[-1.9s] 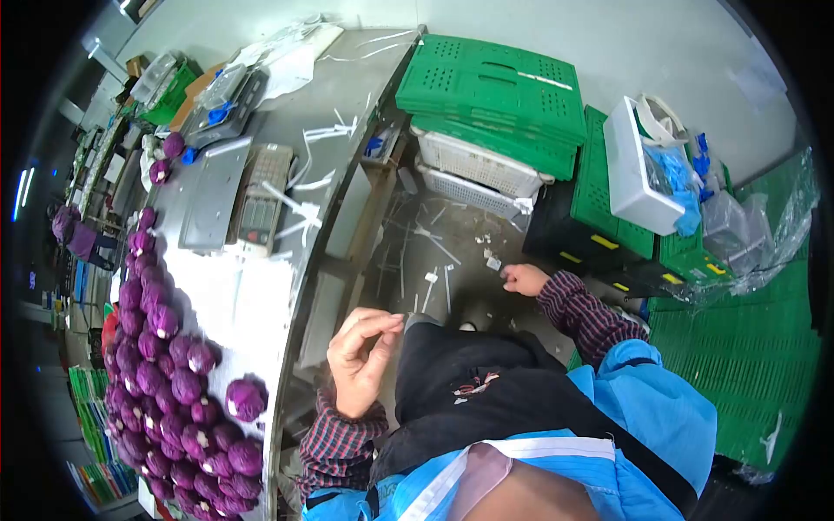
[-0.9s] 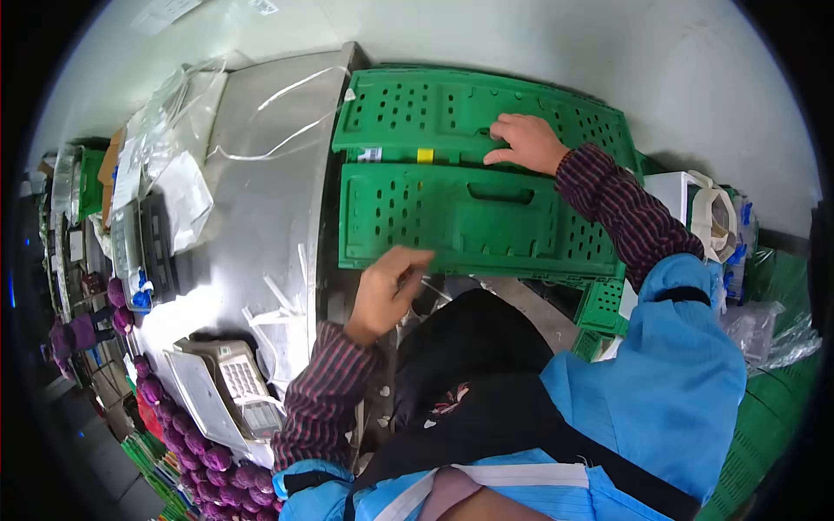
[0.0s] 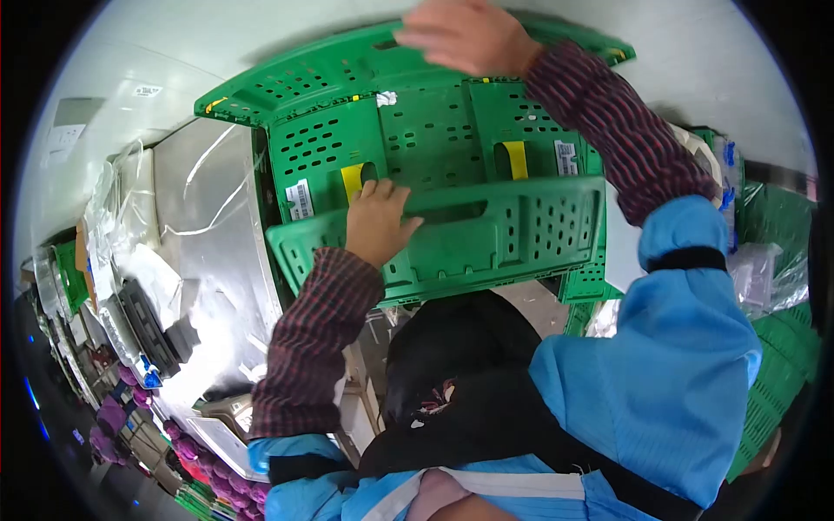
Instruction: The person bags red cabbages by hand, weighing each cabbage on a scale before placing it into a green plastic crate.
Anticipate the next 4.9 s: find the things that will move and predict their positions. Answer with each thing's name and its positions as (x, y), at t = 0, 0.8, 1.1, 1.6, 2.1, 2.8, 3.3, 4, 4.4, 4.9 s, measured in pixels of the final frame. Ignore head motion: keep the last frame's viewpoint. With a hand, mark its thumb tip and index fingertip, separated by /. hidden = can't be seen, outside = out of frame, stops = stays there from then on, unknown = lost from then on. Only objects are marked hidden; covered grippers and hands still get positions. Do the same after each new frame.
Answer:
green folding plastic crate: (437, 163) (390, 206) (340, 258) (264, 354) (258, 309) (234, 435) stops
clear plastic bag: hidden hidden hidden hidden hidden (336, 482) (336, 482) (346, 516) (352, 514) outside
left hand: (420, 227)/(410, 199) (380, 304)/(368, 281) (248, 275)/(230, 262) (148, 329)/(138, 305) (301, 482)/(296, 476) (354, 479)/(354, 478) (355, 507)/(353, 508) outside/(356, 516) outside outside
right hand: (434, 59)/(406, 36) (551, 218)/(565, 197) (642, 182)/(656, 171) (653, 198)/(630, 171) (406, 265)/(432, 284) (302, 495)/(288, 497) (331, 461)/(331, 471) outside outside/(345, 520) outside

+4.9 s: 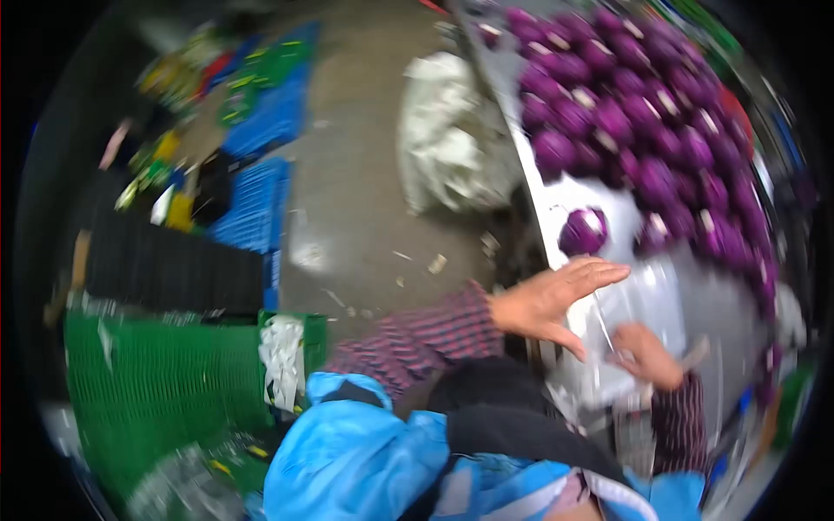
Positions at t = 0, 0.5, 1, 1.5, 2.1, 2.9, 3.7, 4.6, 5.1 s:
red cabbage: (584, 232) (584, 232) (584, 232) (631, 227) (655, 272) (642, 275) (642, 271) (645, 273) (631, 267)
clear plastic bag: (619, 332) (596, 317) (596, 256) (617, 247) (647, 290) (632, 288) (633, 287) (636, 283) (625, 278)
white adhesive backing strip: hidden hidden hidden hidden hidden hidden (647, 292) (647, 255) (617, 378)
left hand: (591, 322)/(611, 273) (564, 255)/(565, 256) (588, 199)/(589, 205) (613, 223)/(614, 228) (628, 324)/(638, 317) (645, 276)/(643, 262) (649, 253)/(650, 247) (644, 244)/(646, 234) (642, 235)/(643, 223)
right hand: (610, 361)/(615, 353) (622, 257)/(619, 260) (624, 234)/(618, 234) (660, 253)/(650, 257) (643, 325)/(651, 310) (667, 265)/(659, 270) (653, 260)/(667, 261) (666, 247)/(666, 249) (650, 233)/(662, 234)

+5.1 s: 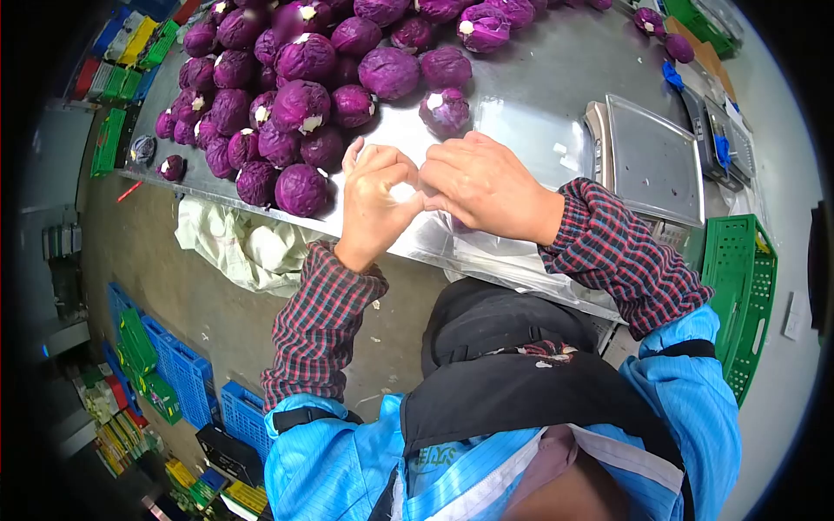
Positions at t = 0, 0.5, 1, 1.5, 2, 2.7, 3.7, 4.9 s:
red cabbage: (461, 219) (462, 191) (463, 171) (464, 204) (479, 184) (687, 178) (755, 222) hidden
clear plastic bag: (469, 234) (470, 219) (463, 156) (475, 185) (480, 184) (686, 177) (755, 222) hidden
white adhesive backing strip: (569, 282) (615, 313) hidden hidden hidden hidden hidden hidden
left hand: (429, 196)/(414, 190) (413, 222)/(383, 171) (388, 176)/(395, 181) (476, 216)/(470, 179) (455, 160)/(453, 151) (669, 138)/(645, 112) (753, 223)/(742, 197) (525, 236)/(522, 230)
right hand: (431, 202)/(442, 185) (656, 321)/(652, 313) (518, 152)/(516, 154) (509, 186)/(519, 174) (479, 212)/(489, 160) (707, 205)/(713, 173) (762, 246)/(762, 215) (723, 124)/(721, 115)

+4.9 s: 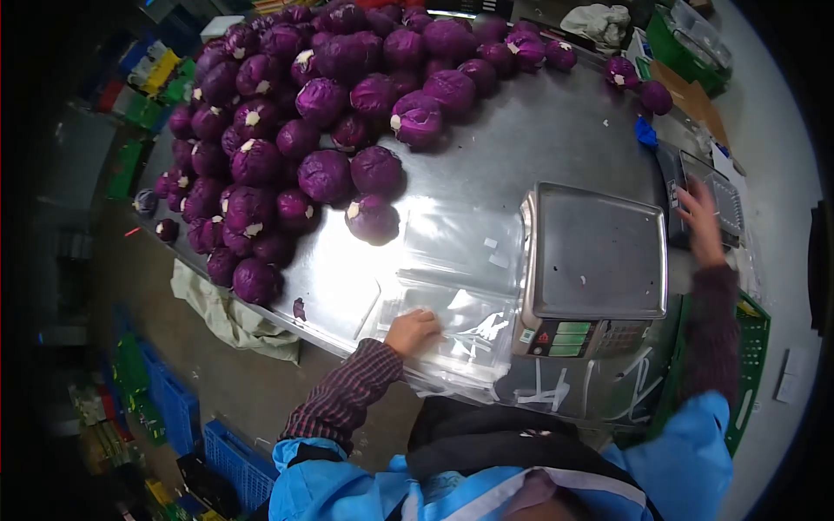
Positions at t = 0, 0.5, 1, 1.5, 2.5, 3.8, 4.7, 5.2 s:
red cabbage: (448, 94) (444, 91) (485, 92) (590, 236) (619, 259) (585, 284) (435, 386) (413, 383)
clear plastic bag: (450, 328) (437, 320) (435, 304) (460, 298) (552, 352) (579, 290) (451, 397) (437, 421)
white adhesive backing strip: hidden hidden hidden hidden hidden hidden (472, 408) (406, 416)
left hand: (439, 338)/(436, 332) (434, 335)/(432, 330) (431, 313)/(431, 309) (463, 339)/(475, 331) (555, 356)/(549, 352) (546, 237)/(549, 242) (437, 416)/(433, 412) (426, 408)/(423, 401)
right hand: (683, 190)/(687, 176) (443, 75)/(473, 80) (518, 83)/(504, 83) (579, 270)/(593, 215) (590, 337)/(595, 333) (641, 250)/(632, 254) (456, 404)/(467, 388) (418, 432)/(424, 413)

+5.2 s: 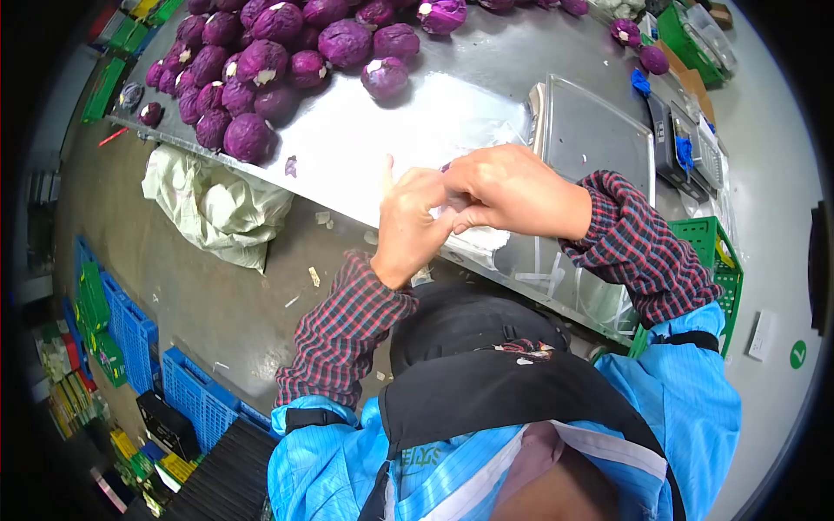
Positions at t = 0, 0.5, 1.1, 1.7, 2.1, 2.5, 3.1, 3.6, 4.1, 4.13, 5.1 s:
red cabbage: (453, 176) (459, 160) (464, 167) (477, 195) (520, 204) (747, 264) (711, 280) hidden hidden hidden hidden
red cabbage: (442, 14) (442, 14) (442, 14) (442, 14) (442, 14) (442, 14) (442, 14) (442, 14) (442, 14) (442, 14) (591, 77)
clear plastic bag: (476, 224) (478, 172) (466, 173) (474, 207) (502, 209) (725, 256) (702, 277) hidden hidden hidden hidden
clear plastic bag: hidden hidden hidden hidden hidden hidden hidden hidden (448, 190) (448, 190) (448, 161)
white adhesive backing strip: (443, 212) (657, 223) hidden hidden hidden hidden hidden hidden hidden hidden hidden
left hand: (463, 209)/(461, 198) (457, 204)/(449, 189) (405, 192)/(410, 198) (475, 234)/(471, 177) (475, 161)/(483, 174) (715, 250)/(702, 255) (687, 288)/(707, 281) (727, 272)/(731, 265) (433, 200)/(432, 191) (431, 199)/(430, 191) (433, 162)/(443, 158)
right hand: (460, 226)/(471, 198) (646, 260)/(647, 251) (519, 146)/(516, 152) (470, 205)/(473, 177) (559, 190)/(537, 179) (745, 277)/(726, 249) (713, 286)/(705, 289) (726, 269)/(731, 265) (552, 33)/(556, 32) (527, 23)/(534, 27) (575, 68)/(602, 55)

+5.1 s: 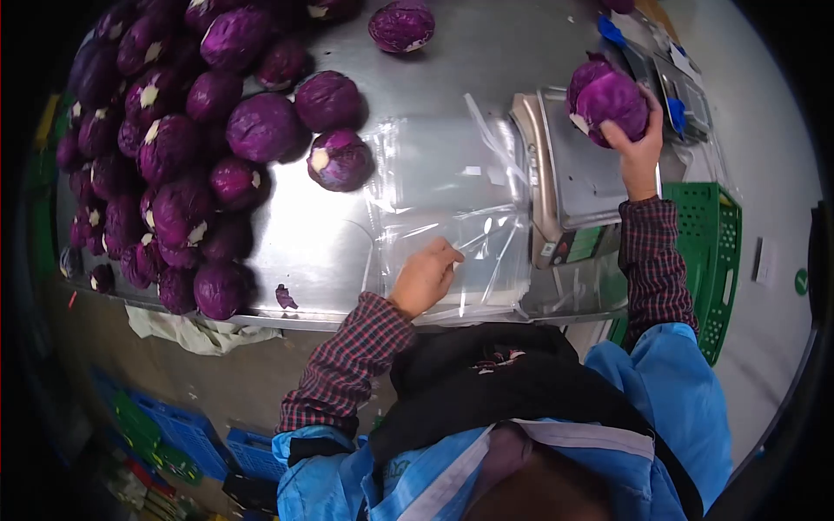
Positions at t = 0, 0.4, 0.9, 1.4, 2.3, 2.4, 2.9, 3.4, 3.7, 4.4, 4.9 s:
red cabbage: (607, 104) (602, 148) (602, 148) (602, 148) (650, 279) (611, 312) (533, 317) (545, 339) (543, 337) (538, 341) (526, 326)
clear plastic bag: (463, 254) (499, 298) (559, 304) (595, 150) (644, 277) (602, 300) (534, 303) (546, 336) (543, 337) (508, 269) (509, 293)
left hand: (452, 270)/(460, 260) (494, 278)/(510, 265) (568, 289)/(568, 285) (587, 120)/(576, 122) (604, 255)/(609, 260) (565, 266)/(576, 271) (535, 333)/(560, 328) (545, 350)/(547, 355) (543, 348)/(542, 356) (531, 378)/(483, 368) (496, 321)/(495, 319)
right hand: (602, 119)/(630, 85) (569, 298)/(584, 233) (607, 280)/(594, 276) (645, 139)/(640, 140) (695, 299)/(686, 294) (669, 300)/(664, 292) (591, 357)/(588, 343) (560, 379)/(571, 366) (550, 374)/(564, 356) (587, 274)/(581, 240) (542, 307)/(523, 280)

